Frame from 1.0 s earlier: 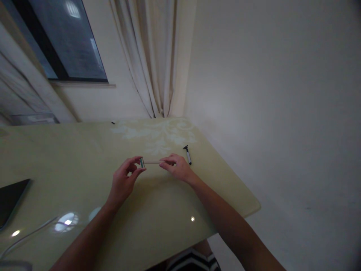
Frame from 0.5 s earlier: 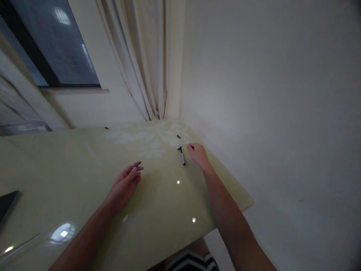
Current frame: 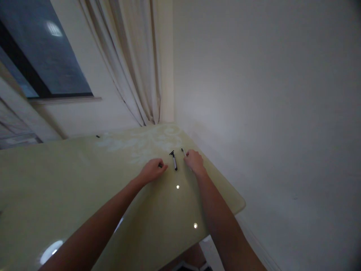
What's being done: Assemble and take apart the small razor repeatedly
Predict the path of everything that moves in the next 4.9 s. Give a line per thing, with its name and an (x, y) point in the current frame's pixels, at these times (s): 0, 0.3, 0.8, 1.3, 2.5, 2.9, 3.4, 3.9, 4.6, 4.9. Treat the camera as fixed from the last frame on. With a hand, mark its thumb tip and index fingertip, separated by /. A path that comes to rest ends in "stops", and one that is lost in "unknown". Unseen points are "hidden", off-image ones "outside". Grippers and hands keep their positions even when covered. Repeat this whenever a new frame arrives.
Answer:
small razor blade cartridge: (161, 165) (164, 163) (164, 163) (166, 162) (165, 161) (165, 161) (114, 181) (116, 173) stops
white toothbrush with dark bristles: (186, 156) (184, 160) (181, 151) (181, 151) (182, 156) (180, 156) (168, 158) (168, 158) (171, 157) (160, 167)
black and silver razor handle: (175, 162) (175, 162) (175, 162) (174, 161) (174, 161) (174, 161) (175, 159) (144, 165) (121, 174) (121, 174)
small razor blade cartridge: (171, 153) (171, 153) (172, 153) (171, 153) (170, 152) (170, 152) (172, 153) (140, 160) (120, 163) (120, 163)
left hand: (166, 165)/(161, 170) (171, 165)/(169, 164) (170, 166)/(168, 161) (170, 165)/(166, 161) (166, 164)/(165, 159) (167, 163)/(165, 160) (116, 179)/(116, 177) (117, 174)/(117, 171) (115, 173)/(115, 170) (114, 173)/(114, 171)
right hand: (187, 158)/(187, 156) (184, 159)/(184, 155) (174, 157)/(178, 159) (174, 158)/(177, 161) (183, 156)/(182, 155) (181, 155)/(182, 155) (173, 157)/(175, 157) (148, 165)/(148, 165) (173, 154)/(174, 151) (169, 165)/(166, 162)

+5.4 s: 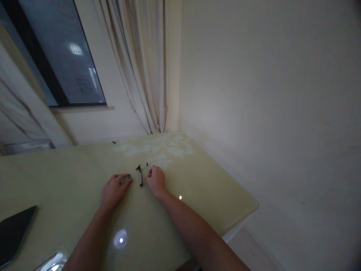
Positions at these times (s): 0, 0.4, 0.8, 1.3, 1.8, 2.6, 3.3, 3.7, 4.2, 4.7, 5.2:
black and silver razor handle: (140, 177) (140, 177) (140, 177) (140, 177) (140, 177) (141, 175) (169, 172) (170, 182) (171, 181) (173, 180) (177, 171)
small razor blade cartridge: (138, 167) (138, 167) (138, 167) (138, 167) (138, 167) (138, 167) (162, 165) (159, 178) stops
left hand: (131, 177)/(129, 176) (131, 177)/(128, 176) (130, 177)/(128, 175) (120, 174)/(122, 179) (122, 173)/(121, 185) (142, 178)/(136, 186) (158, 176)/(157, 181) (161, 182)/(161, 173) (160, 182)/(161, 174) (160, 184)/(158, 176) (162, 182)/(160, 174)
right hand: (150, 176)/(148, 174) (149, 177)/(148, 175) (153, 171)/(156, 171) (167, 167)/(174, 173) (171, 164)/(176, 170) (170, 168)/(179, 172) (165, 174)/(162, 179) (165, 177)/(165, 190) (166, 177)/(167, 189) (166, 179)/(169, 190) (171, 167)/(169, 178)

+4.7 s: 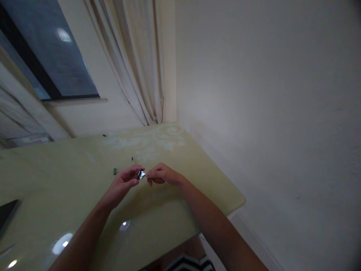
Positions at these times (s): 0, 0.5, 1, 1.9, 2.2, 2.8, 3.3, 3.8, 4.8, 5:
small razor blade cartridge: (115, 172) (115, 172) (115, 172) (120, 168) (142, 168) (144, 170) (138, 165) stops
black and silver razor handle: (150, 176) (156, 167) (178, 153) (168, 160) (159, 165) (157, 167) (155, 165) (153, 168) stops
small razor blade cartridge: (139, 174) (143, 173) (166, 157) stops
left hand: (141, 179)/(142, 171) (145, 177)/(145, 168) (168, 160)/(167, 155) (125, 169)/(124, 165) (149, 172)/(148, 162) (151, 174)/(152, 165) (143, 169)/(146, 161) stops
right hand: (146, 175)/(151, 185) (153, 161)/(152, 173) (178, 142)/(173, 151) (163, 153)/(162, 162) (151, 166)/(151, 170) (150, 170)/(152, 173) (153, 162)/(149, 172) (151, 166)/(148, 176) stops

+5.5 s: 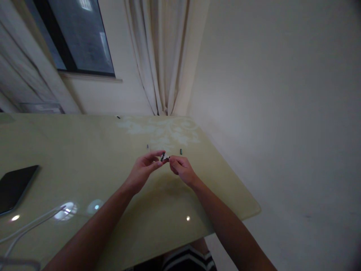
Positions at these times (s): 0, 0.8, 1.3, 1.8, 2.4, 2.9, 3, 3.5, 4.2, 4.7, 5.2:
small razor blade cartridge: (162, 157) (162, 158) (162, 158) (163, 158) (162, 157) (162, 158) (162, 156) (186, 145) stops
white toothbrush with dark bristles: (148, 150) (148, 150) (148, 150) (148, 150) (148, 150) (148, 150) (148, 150) (150, 156) (176, 154) (193, 145) (194, 143)
black and silver razor handle: (171, 161) (171, 161) (170, 162) (173, 161) (172, 162) (173, 162) (174, 160) (189, 153) stops
left hand: (163, 162)/(163, 152) (164, 163)/(163, 153) (165, 163)/(164, 155) (164, 164)/(164, 153) (163, 161)/(162, 154) (162, 162)/(162, 154) (162, 161)/(160, 152) (151, 163)/(146, 169) (173, 167)/(169, 174) (178, 153)/(177, 148) (179, 154)/(179, 146)
right hand: (170, 158)/(163, 166) (169, 159)/(170, 170) (168, 159)/(172, 170) (168, 159)/(166, 167) (165, 160)/(163, 166) (164, 162)/(164, 166) (167, 159)/(166, 160) (188, 151)/(187, 151) (173, 150)/(172, 158) (196, 139)/(191, 150) (192, 140)/(190, 150)

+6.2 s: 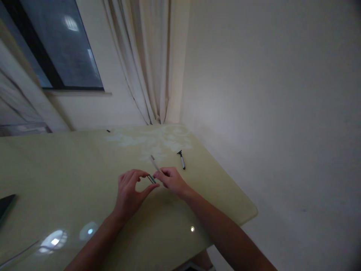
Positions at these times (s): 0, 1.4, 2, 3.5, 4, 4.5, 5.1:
small razor blade cartridge: (152, 179) (150, 173) (146, 169) (145, 172) (146, 173) (145, 170) (144, 169)
left hand: (154, 181)/(147, 176) (151, 177)/(151, 168) (148, 174)/(147, 165) (146, 174)/(146, 166) stops
right hand: (155, 172)/(154, 179) (159, 169)/(159, 176) (158, 173)/(153, 168) stops

